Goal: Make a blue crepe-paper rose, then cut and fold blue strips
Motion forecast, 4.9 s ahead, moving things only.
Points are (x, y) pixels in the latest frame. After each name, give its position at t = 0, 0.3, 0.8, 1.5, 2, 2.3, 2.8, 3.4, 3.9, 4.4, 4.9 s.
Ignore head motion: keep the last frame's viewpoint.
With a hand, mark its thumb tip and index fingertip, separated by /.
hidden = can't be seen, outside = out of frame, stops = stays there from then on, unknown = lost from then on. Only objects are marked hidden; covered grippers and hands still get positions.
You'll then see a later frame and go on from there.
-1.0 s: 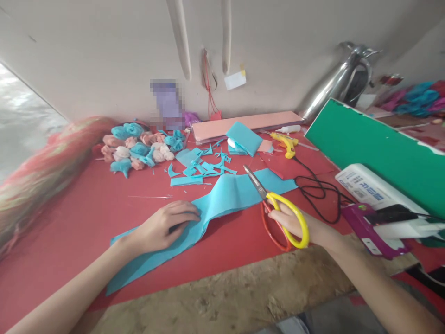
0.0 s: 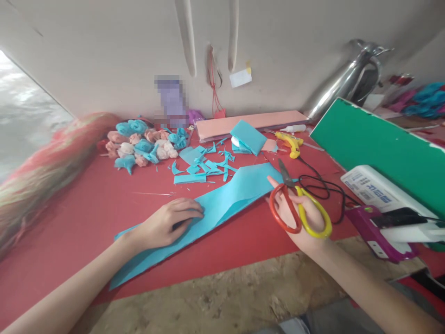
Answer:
red and yellow handled scissors: (295, 199) (297, 201) (313, 183) (299, 193) (279, 217) (274, 227) (267, 224) (236, 222) (221, 226) (224, 227) (220, 229)
blue crepe-paper strip: (212, 206) (218, 202) (245, 176) (248, 183) (251, 182) (250, 184) stops
long blue crepe-paper strip: (226, 212) (228, 209) (251, 190) (249, 188) (252, 185) (251, 188) (251, 193) (250, 184) (252, 185) stops
left hand: (190, 219)/(204, 221) (188, 220)/(203, 221) (192, 220)/(208, 214) (199, 218)/(207, 212) (211, 209)/(213, 213) (214, 215)/(213, 214) (212, 208)/(211, 210) (199, 203)/(200, 203) stops
right hand: (287, 193)/(276, 183) (287, 194)/(276, 188) (296, 186)/(288, 179) (287, 193)/(283, 190) (282, 223)/(263, 203) (291, 225)/(265, 215) (284, 222)/(259, 212) (253, 218)/(231, 211) (240, 217)/(219, 216) (241, 217)/(224, 219) (234, 222)/(220, 217)

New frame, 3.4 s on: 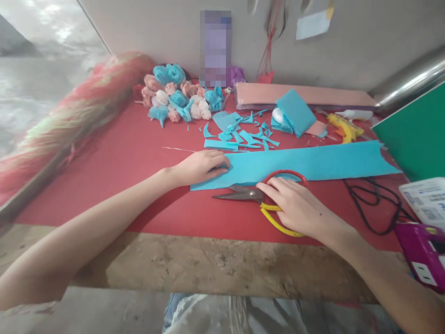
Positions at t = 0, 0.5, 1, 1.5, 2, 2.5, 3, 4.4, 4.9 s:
red and yellow handled scissors: (264, 199) (251, 198) (256, 200) (251, 200) (250, 200) (245, 201) (239, 207) (259, 141) (264, 133)
blue crepe-paper strip: (289, 162) (289, 164) (289, 165) (289, 165) (286, 165) (287, 166) (285, 166) (284, 176) (278, 178)
long blue crepe-paper strip: (289, 164) (290, 166) (291, 166) (291, 167) (289, 166) (289, 167) (288, 168) (284, 177) (280, 179)
left hand: (227, 171)/(227, 171) (227, 170)/(227, 170) (227, 170)/(228, 170) (227, 169)/(229, 170) (227, 170)/(228, 169) (227, 170)/(228, 169) (228, 170)/(228, 169) (215, 201)/(227, 191) (203, 195)/(220, 199)
right hand: (280, 200)/(256, 187) (267, 195)/(243, 188) (268, 195)/(248, 192) (259, 198)/(244, 189) (263, 196)/(244, 193) (254, 198)/(239, 192) (245, 197)/(235, 197) (256, 143)/(255, 137) (264, 139)/(259, 131)

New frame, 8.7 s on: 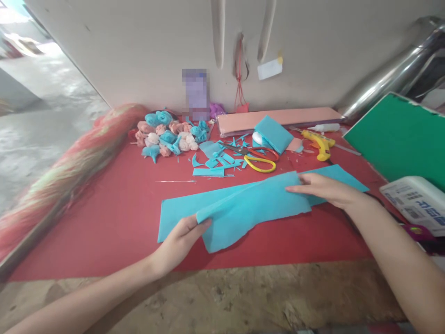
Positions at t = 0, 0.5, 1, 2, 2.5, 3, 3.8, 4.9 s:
blue crepe-paper strip: (254, 204) (259, 190) (266, 196) (242, 192) (251, 188) (259, 187) (244, 227) (215, 209)
left hand: (214, 223)/(211, 235) (192, 188)/(198, 197) (191, 189)/(192, 181) (172, 172)/(190, 158) (195, 180)/(193, 163) (194, 181)/(193, 163) (200, 153)/(199, 174) (236, 152)/(227, 162)
right hand: (285, 189)/(284, 184) (301, 178)/(306, 167) (306, 178)/(320, 173) unknown

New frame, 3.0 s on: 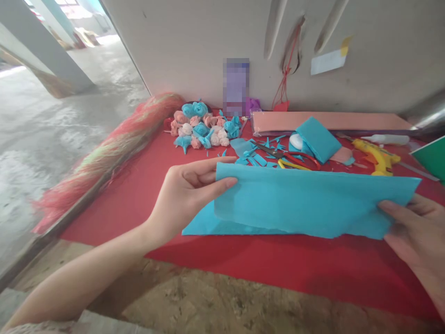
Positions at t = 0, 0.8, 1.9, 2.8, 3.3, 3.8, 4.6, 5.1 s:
blue crepe-paper strip: (309, 200) (286, 243) (265, 220) (306, 213) (316, 228) (327, 224) (318, 241) (312, 239)
left hand: (237, 181)/(238, 161) (259, 152)/(243, 173) (295, 155)/(277, 166) (298, 153)/(282, 163) (309, 161)/(307, 160) (287, 175)/(277, 185) (303, 196)/(261, 186) (303, 195)/(264, 189)
right hand: (369, 195)/(373, 191) (352, 217)/(350, 222) (345, 170)/(321, 181) (337, 145)/(330, 163) (307, 156)/(307, 176) (316, 151)/(329, 176) (293, 173)/(287, 185) (300, 167)/(296, 181)

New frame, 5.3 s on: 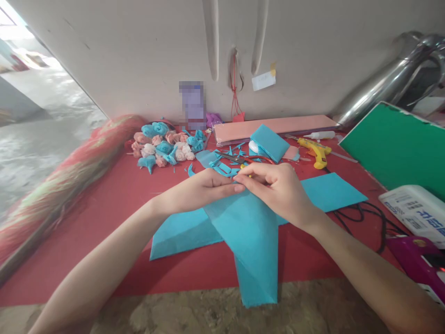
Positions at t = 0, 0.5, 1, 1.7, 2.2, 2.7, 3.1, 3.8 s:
blue crepe-paper strip: (250, 237) (263, 214) (266, 209) (259, 222) (256, 207) (262, 210) (257, 211) (249, 220)
left hand: (246, 190)/(212, 195) (230, 189)/(222, 206) (240, 179)/(270, 184) (255, 218)/(264, 215) (228, 238)/(235, 236) unknown
right hand: (233, 178)/(234, 187) (263, 144)/(263, 158) (278, 134)/(277, 149) (268, 149)/(271, 146) (284, 159)/(280, 157) (299, 185)/(296, 182) (300, 186)/(293, 182) (275, 215)/(267, 191)

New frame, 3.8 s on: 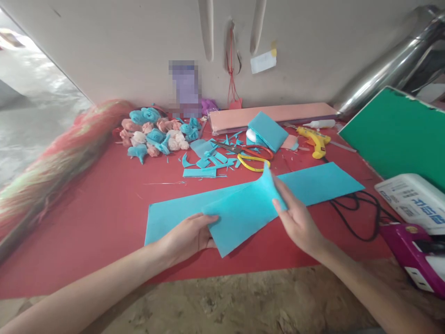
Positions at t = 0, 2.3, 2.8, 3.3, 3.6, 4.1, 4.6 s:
blue crepe-paper strip: (245, 211) (233, 224) (218, 251) (223, 249) stops
left hand: (223, 217)/(229, 220) (193, 192)/(199, 192) (234, 206)/(241, 214) (238, 208)/(239, 212) (242, 212)/(240, 212) (238, 205)/(242, 215) (241, 208)/(241, 212)
right hand: (272, 205)/(265, 181) (253, 216)/(236, 209) unknown

